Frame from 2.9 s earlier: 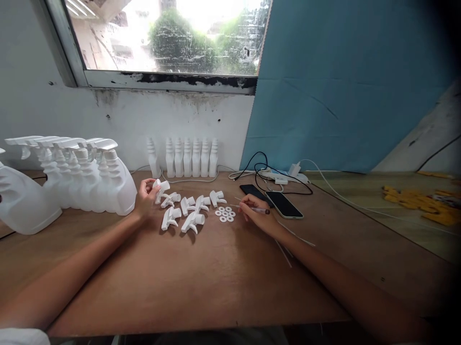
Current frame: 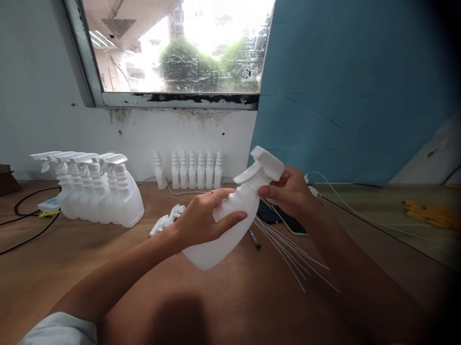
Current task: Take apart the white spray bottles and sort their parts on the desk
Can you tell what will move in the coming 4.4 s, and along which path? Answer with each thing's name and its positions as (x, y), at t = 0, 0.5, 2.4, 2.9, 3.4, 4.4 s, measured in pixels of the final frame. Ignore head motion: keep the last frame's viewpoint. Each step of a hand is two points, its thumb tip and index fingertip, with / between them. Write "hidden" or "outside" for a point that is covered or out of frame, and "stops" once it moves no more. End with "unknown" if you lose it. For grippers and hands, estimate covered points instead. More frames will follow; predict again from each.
white plastic bottle: (220, 230) (217, 231) (233, 181) (231, 174) (231, 172) (227, 176)
white trigger spray head: (262, 166) (262, 167) hidden hidden (454, 110) (217, 270)
thin white dip tube: hidden hidden hidden hidden (320, 146) (285, 246)
left hand: (243, 215)/(239, 193) (242, 214)/(238, 199) (237, 182)/(224, 175) (231, 191)/(227, 189) (234, 181)/(230, 180) (224, 268)/(220, 255)
right hand: (257, 189)/(252, 176) (252, 192)/(246, 160) unknown

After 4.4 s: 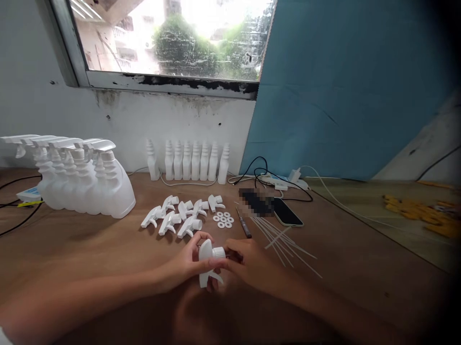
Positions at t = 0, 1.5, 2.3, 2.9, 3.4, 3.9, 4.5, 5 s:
clear-handled screwdriver: (243, 224) (261, 225) (249, 271) (246, 257) (244, 267) (245, 276) (248, 277) (250, 269)
white trigger spray head: (210, 261) (193, 255) (200, 259) (199, 258) (194, 250) stops
left hand: (217, 259)/(213, 246) (204, 238)/(199, 246) (210, 239)/(205, 251) (208, 238)/(203, 249) (202, 234)/(200, 243) (204, 236)/(201, 246) stops
right hand: (219, 260)/(233, 265) (243, 225)/(252, 225) (234, 274)/(233, 272) (231, 260)/(228, 265) (228, 268)/(216, 270) (231, 276)/(218, 278) (234, 276)/(221, 275) (237, 269)/(225, 272)

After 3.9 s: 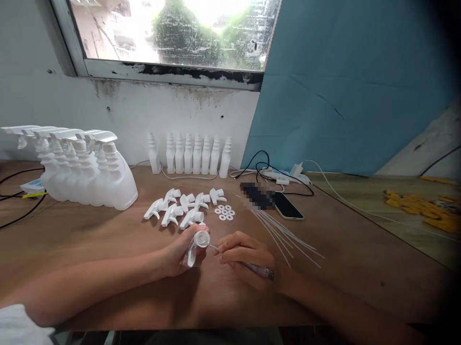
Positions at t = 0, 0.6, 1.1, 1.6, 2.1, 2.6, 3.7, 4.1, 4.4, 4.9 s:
clear-handled screwdriver: (249, 265) (251, 266) (253, 258) (254, 248) (240, 232) (236, 228) (265, 198) (257, 205) stops
white trigger spray head: (198, 244) (198, 243) (199, 244) (205, 252) (203, 252) (203, 246) stops
small white ring gasket: hidden hidden hidden hidden (209, 247) (209, 240) (252, 199) (238, 218) stops
left hand: (207, 228)/(205, 238) (207, 228)/(207, 235) (209, 230)/(206, 238) (213, 232)/(212, 244) (213, 231)/(211, 242) (211, 229)/(210, 248) (210, 226)/(207, 242) stops
right hand: (235, 265)/(223, 267) (238, 265)/(226, 264) (241, 258)/(229, 261) (237, 248)/(231, 253) (234, 227)/(231, 231) (233, 223)/(230, 231) (264, 191)/(262, 194) (247, 203)/(248, 208) stops

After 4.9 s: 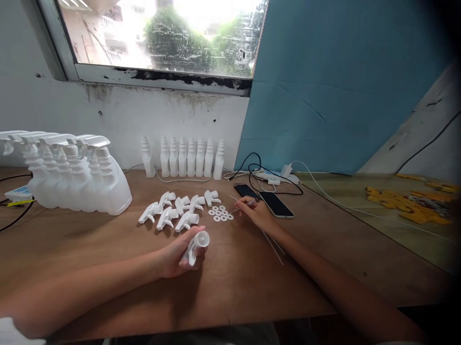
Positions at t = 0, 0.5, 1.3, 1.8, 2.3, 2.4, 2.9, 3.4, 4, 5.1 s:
clear-handled screwdriver: (246, 204) (245, 206) (242, 207) (237, 208) (241, 206) (241, 207) (245, 202) (241, 206) (249, 203) (249, 204)
white trigger spray head: (198, 244) (198, 246) (198, 245) (198, 245) (198, 245) (197, 245) (197, 245) (197, 246) (203, 244) (151, 198)
left hand: (204, 228)/(200, 245) (204, 227)/(200, 245) (204, 228)/(201, 245) (204, 229)/(201, 246) (204, 229)/(201, 246) (204, 229)/(200, 246) (204, 229)/(201, 246) (204, 229)/(200, 245) (207, 247)/(207, 237) (160, 187)/(159, 183)
right hand: (238, 203)/(236, 207) (234, 204)/(234, 209) (230, 206)/(230, 212) (225, 208)/(224, 212) (228, 206)/(227, 211) (229, 205)/(229, 213) (235, 199)/(234, 206) (229, 204)/(228, 210) (239, 199)/(237, 206) (242, 198)/(238, 205)

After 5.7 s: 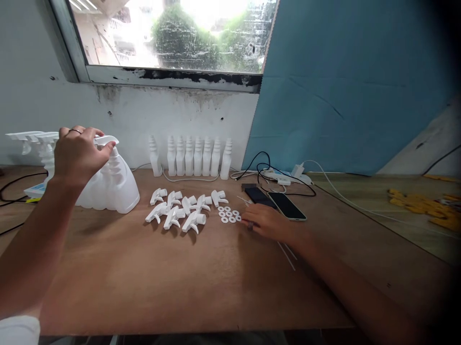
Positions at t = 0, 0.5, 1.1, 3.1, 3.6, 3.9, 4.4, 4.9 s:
clear-handled screwdriver: (249, 225) (221, 258) (227, 257) stops
white plastic bottle: (121, 186) (115, 178) (223, 205) (208, 160) (224, 168) stops
white trigger spray head: (105, 142) (108, 128) (222, 135) hidden hidden hidden (252, 175) (218, 251)
left hand: (112, 146)/(102, 135) (105, 129)/(99, 118) (219, 136)/(208, 114) (208, 152)/(206, 151) (230, 170)/(220, 163) (235, 170)/(222, 164) (221, 188)/(235, 211) (221, 243)/(230, 258)
right hand: (244, 222)/(242, 224) (225, 267)/(219, 255) (223, 152)/(222, 149) unknown

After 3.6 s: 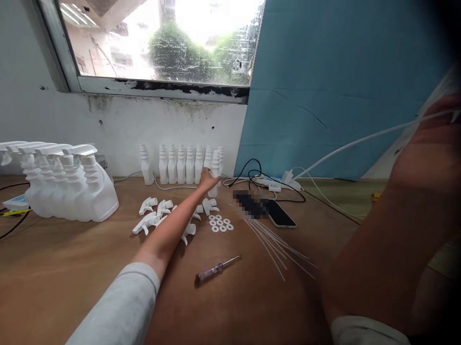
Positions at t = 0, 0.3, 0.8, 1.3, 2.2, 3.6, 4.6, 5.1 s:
clear-handled screwdriver: (216, 270) (216, 270) (216, 270) (214, 274) (211, 280) (238, 292) (236, 244) (236, 237)
white trigger spray head: hidden hidden (236, 185) (205, 265) (191, 248) (196, 252) (191, 249) (191, 252)
left hand: (221, 178)/(211, 171) (226, 178)/(213, 172) (207, 199)/(221, 222) (206, 257)/(217, 272) (192, 234)/(195, 250) (200, 242)/(201, 253) (196, 235)/(196, 256) (195, 236)/(194, 260)

